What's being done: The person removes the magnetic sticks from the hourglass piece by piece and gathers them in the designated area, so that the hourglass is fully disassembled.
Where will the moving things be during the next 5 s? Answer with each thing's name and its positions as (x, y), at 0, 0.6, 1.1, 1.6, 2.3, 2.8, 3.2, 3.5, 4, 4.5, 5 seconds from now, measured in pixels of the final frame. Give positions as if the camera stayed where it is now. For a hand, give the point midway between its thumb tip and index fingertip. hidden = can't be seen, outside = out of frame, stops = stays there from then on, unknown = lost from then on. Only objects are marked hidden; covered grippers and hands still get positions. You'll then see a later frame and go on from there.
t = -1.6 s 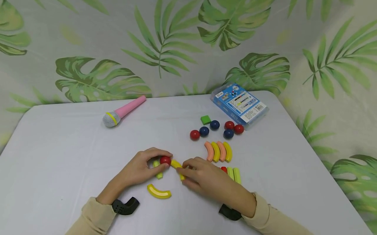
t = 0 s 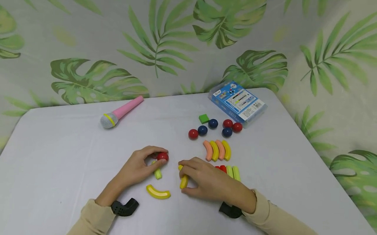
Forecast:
yellow curved magnetic stick: (184, 177) (216, 152) (235, 150) stops
yellow curved magnetic stick: (157, 194) (157, 194) (157, 194) (157, 194) (157, 194) (157, 194) (157, 194) (164, 198) (182, 190) (186, 186) (191, 173)
right hand: (184, 184) (214, 153) (232, 150) (231, 152) (230, 152) (201, 168) (169, 201) (173, 201) (184, 188) (184, 195) (188, 174)

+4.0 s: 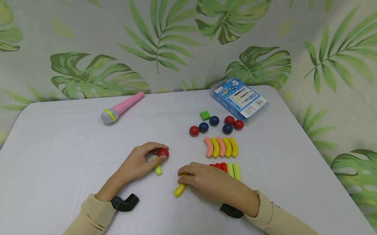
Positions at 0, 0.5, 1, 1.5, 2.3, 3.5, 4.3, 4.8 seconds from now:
yellow curved magnetic stick: (182, 187) (187, 184) (192, 170) (204, 148) hidden (204, 148) stops
light green straight magnetic stick: (157, 166) (157, 166) (157, 166) (157, 166) (157, 166) (168, 167) (179, 176) (187, 174)
right hand: (185, 186) (184, 192) (189, 172) (203, 150) (194, 160) (172, 179) (178, 181) (188, 180)

